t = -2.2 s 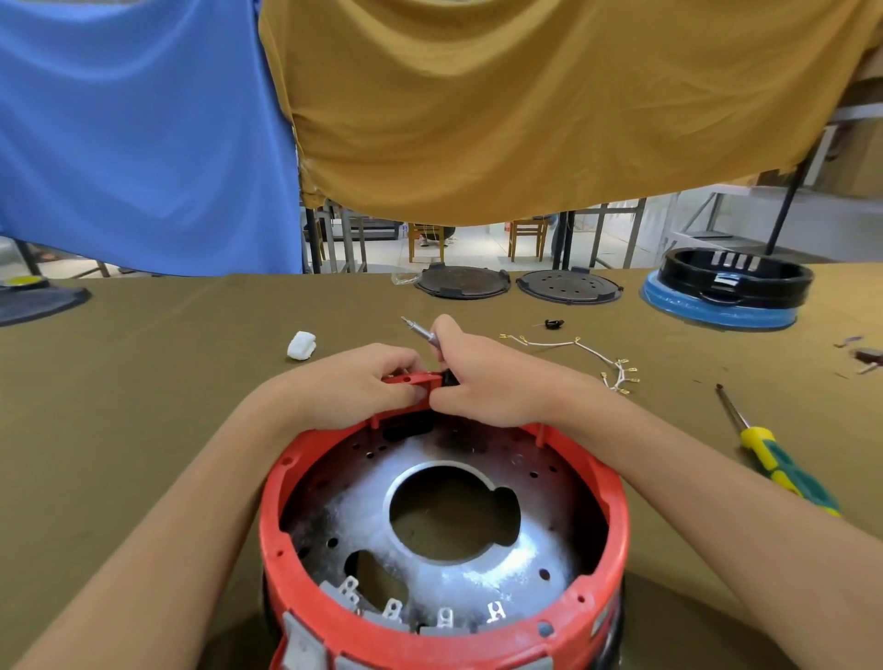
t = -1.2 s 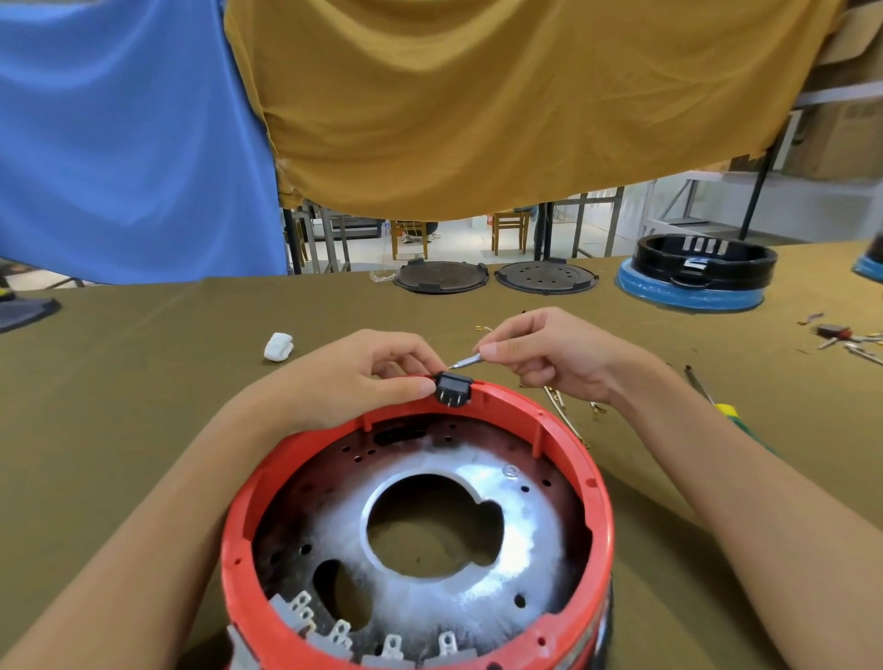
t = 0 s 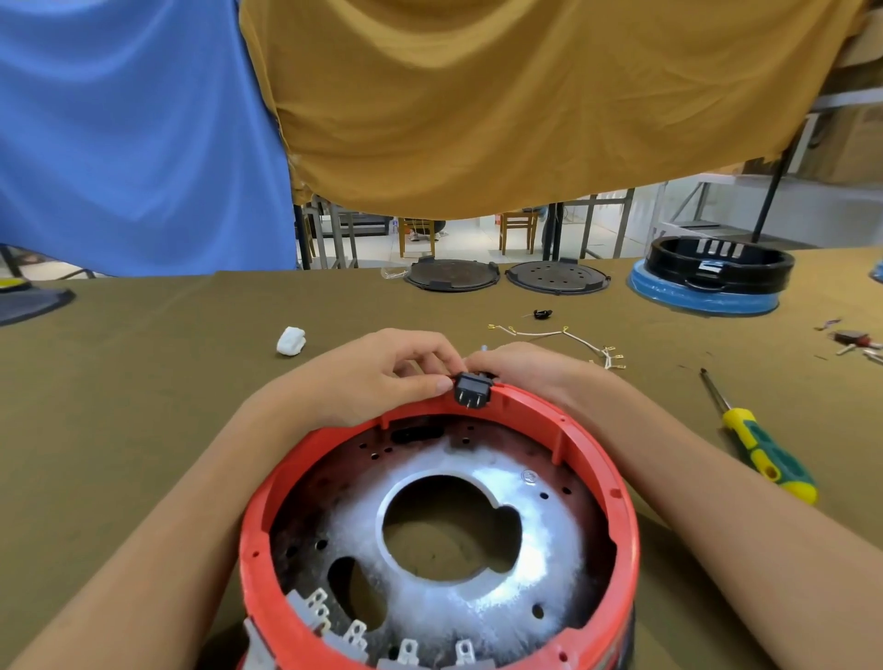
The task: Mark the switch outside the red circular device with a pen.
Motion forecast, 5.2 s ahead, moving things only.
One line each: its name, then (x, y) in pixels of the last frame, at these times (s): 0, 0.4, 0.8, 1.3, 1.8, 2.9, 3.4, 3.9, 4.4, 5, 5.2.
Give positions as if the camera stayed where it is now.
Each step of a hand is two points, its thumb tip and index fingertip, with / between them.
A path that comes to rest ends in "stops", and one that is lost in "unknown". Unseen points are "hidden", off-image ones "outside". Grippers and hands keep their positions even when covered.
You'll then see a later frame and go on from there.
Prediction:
red circular device: (439, 536) (432, 534) (430, 528) (429, 528) (424, 533) (428, 532) (426, 525) (437, 530) (429, 529) (418, 451) (436, 429)
gray pen-like tool: (484, 352) (500, 340) (494, 370) (490, 374) (493, 360) hidden (535, 315) (471, 354) (571, 310) (584, 330) (597, 303)
black power socket: (472, 390) (474, 394) (473, 393) (475, 390) (474, 392) (476, 387) (477, 384) (463, 382) (523, 369) (572, 357) (571, 360)
left hand: (452, 381)/(469, 378) (489, 368)/(458, 392) (487, 363)/(455, 391) (488, 362)/(456, 388) (485, 364)/(455, 389) (486, 356)/(460, 391) (479, 357)/(464, 394) (438, 369)/(443, 395) (418, 390)/(427, 391) (361, 344)/(368, 340) (348, 349)/(359, 338)
right hand: (456, 363)/(459, 389) (456, 343)/(487, 346) (486, 349)/(495, 384) (482, 349)/(501, 385) (486, 329)/(505, 363) (466, 379)/(480, 407) (555, 240)/(534, 269) (428, 403)/(452, 381) (542, 308)/(576, 335) (558, 333)/(568, 346) (576, 296)/(585, 329)

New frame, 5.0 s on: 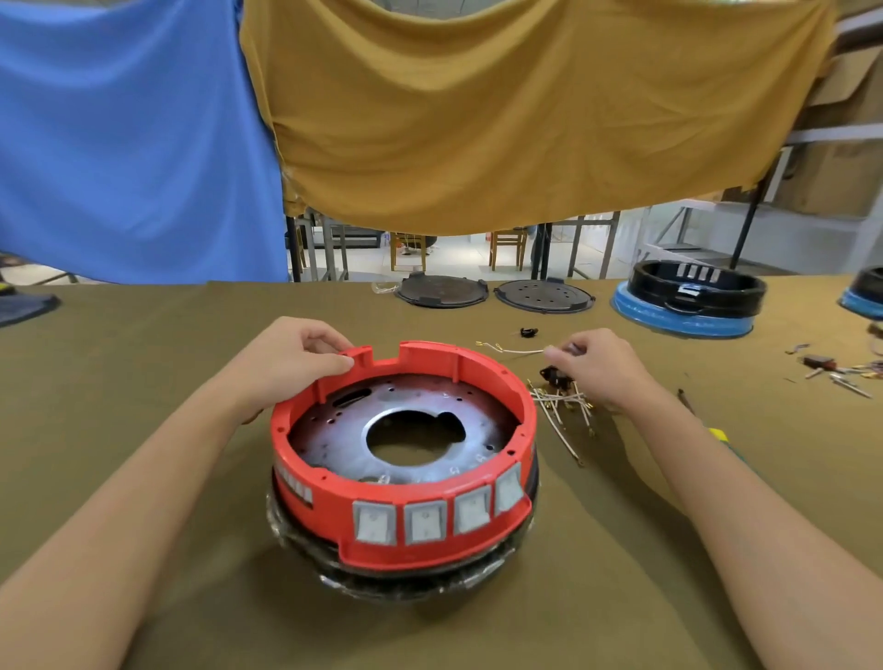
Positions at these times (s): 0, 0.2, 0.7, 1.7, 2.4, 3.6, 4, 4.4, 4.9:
red circular device: (404, 466) (422, 444) (401, 429) (401, 407) (407, 395) stops
gray pen-like tool: (568, 349) (580, 324) (528, 339) (503, 357) (481, 363) (487, 352) (480, 350) (481, 353) (479, 358)
left hand: (352, 359)/(358, 355) (338, 363)/(349, 353) (316, 350)/(339, 340) (405, 443)/(448, 413) (465, 434)/(453, 392) (476, 428)/(448, 402) (478, 430)/(451, 397) (475, 418)/(450, 401) (476, 423)/(448, 400)
right hand: (544, 352)/(552, 365) (561, 317)/(569, 348) (490, 334)/(500, 360) (482, 364)/(504, 387) (458, 350)/(498, 391) (489, 302)/(477, 346) (478, 291)/(467, 345) (491, 292)/(473, 345) (488, 294)/(474, 340)

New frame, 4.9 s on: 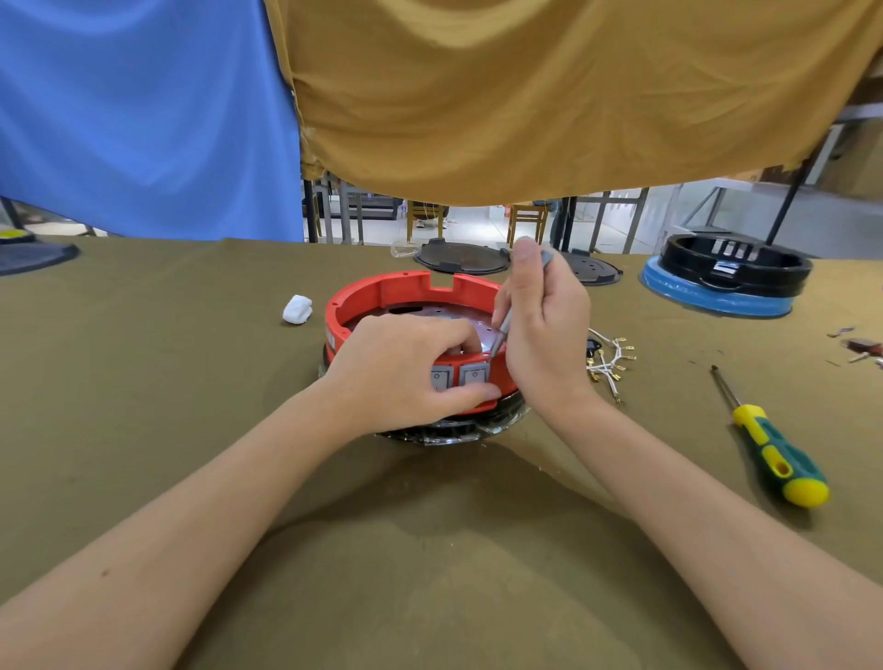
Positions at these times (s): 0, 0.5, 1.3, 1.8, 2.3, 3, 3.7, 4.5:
gray pen-like tool: (509, 315) (491, 311) (499, 326) (472, 313) (508, 311) (515, 307) (458, 332) (461, 309)
left hand: (502, 382)/(472, 359) (503, 385)/(482, 352) (510, 378)/(465, 365) (510, 384)/(485, 352) (503, 390)/(437, 382) (505, 399)/(443, 383) (506, 400)/(481, 366) (505, 392)/(476, 370)
right hand: (523, 246)/(505, 295) (488, 236)/(479, 300) (515, 243)/(496, 303) (449, 257)/(464, 306) (513, 248)/(496, 306) (533, 233)/(504, 296) (442, 258)/(447, 317) (440, 260)/(455, 315)

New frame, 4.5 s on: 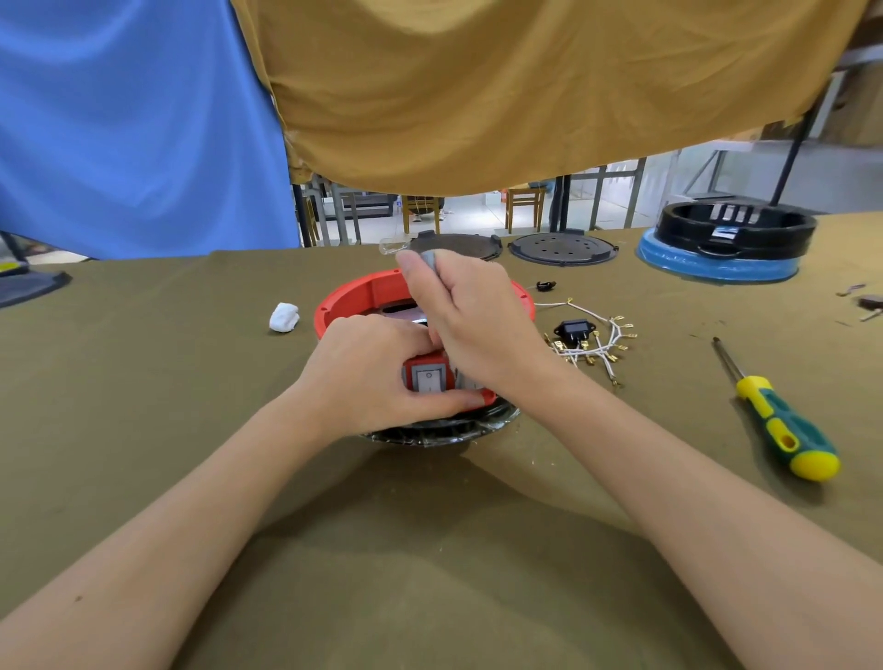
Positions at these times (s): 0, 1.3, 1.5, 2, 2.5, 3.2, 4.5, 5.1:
gray pen-like tool: (436, 304) (492, 310) (485, 302) (485, 301) (467, 304) (457, 313) (486, 294) (490, 291)
left hand: (488, 387)/(461, 366) (477, 391)/(432, 385) (473, 388)/(434, 384) (475, 388)/(438, 382) (477, 389)/(433, 382) (479, 387)/(444, 370) (477, 390)/(432, 383) (479, 389)/(436, 379)
right hand: (409, 255)/(431, 311) (486, 242)/(483, 306) (476, 236)/(479, 304) (476, 236)/(480, 306) (462, 238)/(466, 300) (442, 244)/(453, 306) (477, 242)/(484, 310) (477, 243)/(484, 308)

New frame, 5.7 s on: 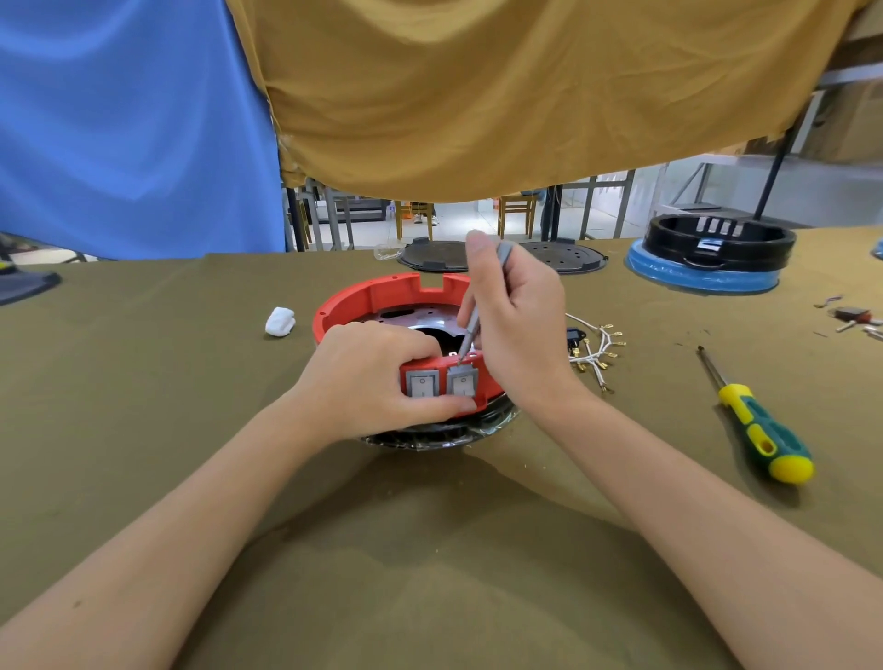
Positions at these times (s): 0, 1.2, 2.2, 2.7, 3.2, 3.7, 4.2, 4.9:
red circular device: (417, 361) (415, 361) (356, 357) (335, 363) (330, 363) stops
gray pen-like tool: (477, 308) (457, 318) (501, 280) (493, 344) (475, 366) (428, 378) (419, 407) (419, 404)
left hand: (475, 394)/(433, 383) (477, 396)/(427, 384) (448, 366)/(418, 357) (423, 338)/(410, 359) (424, 330)/(404, 360) (417, 328)/(405, 345) (417, 328)/(422, 316) (418, 326)/(426, 317)
right hand: (477, 238)/(474, 302) (438, 255)/(454, 313) (502, 239)/(493, 273) (491, 333)/(485, 341) (457, 361)/(447, 359) (446, 409)/(428, 404) (388, 431)/(397, 390) (401, 415)/(408, 403)

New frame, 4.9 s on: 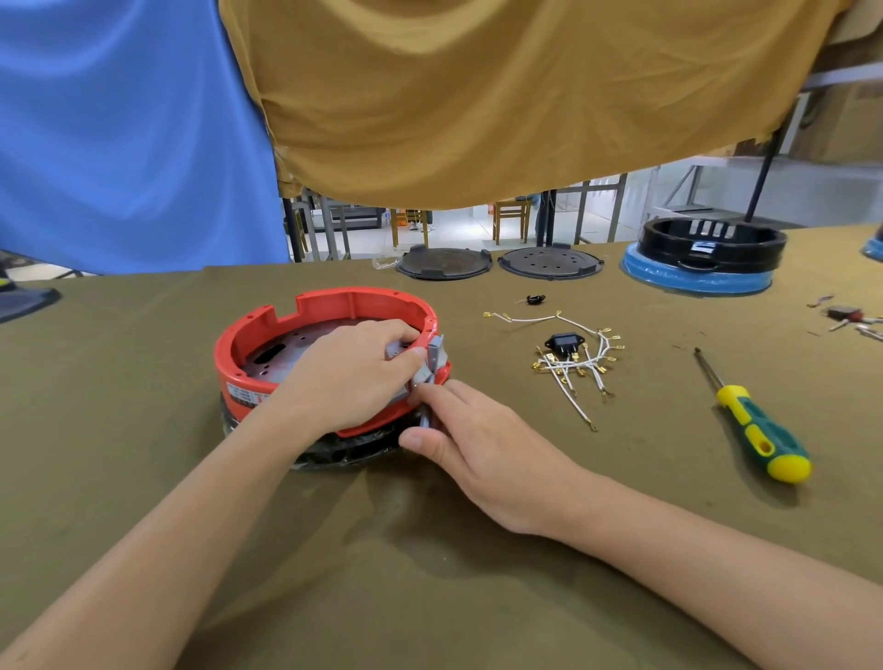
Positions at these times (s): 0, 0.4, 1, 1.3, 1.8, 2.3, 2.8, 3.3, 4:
gray pen-like tool: (424, 413) (428, 399) (436, 406) (425, 405) (446, 384) (469, 379) (466, 386) (457, 380) (445, 371)
left hand: (420, 336)/(427, 326) (420, 336)/(427, 332) (422, 338)/(427, 330) (421, 339)/(427, 334) (421, 340)/(426, 335) (429, 338)/(434, 335) (423, 333)/(419, 339) (433, 334)/(422, 344) (429, 334)/(412, 360)
right hand: (407, 425)/(412, 412) (405, 409)/(409, 408) (410, 426)/(414, 406) (390, 440)/(427, 405) (446, 399)/(442, 388) (469, 378)/(465, 370) (457, 384)/(454, 385) (450, 390)/(438, 374) (451, 380)/(445, 376)

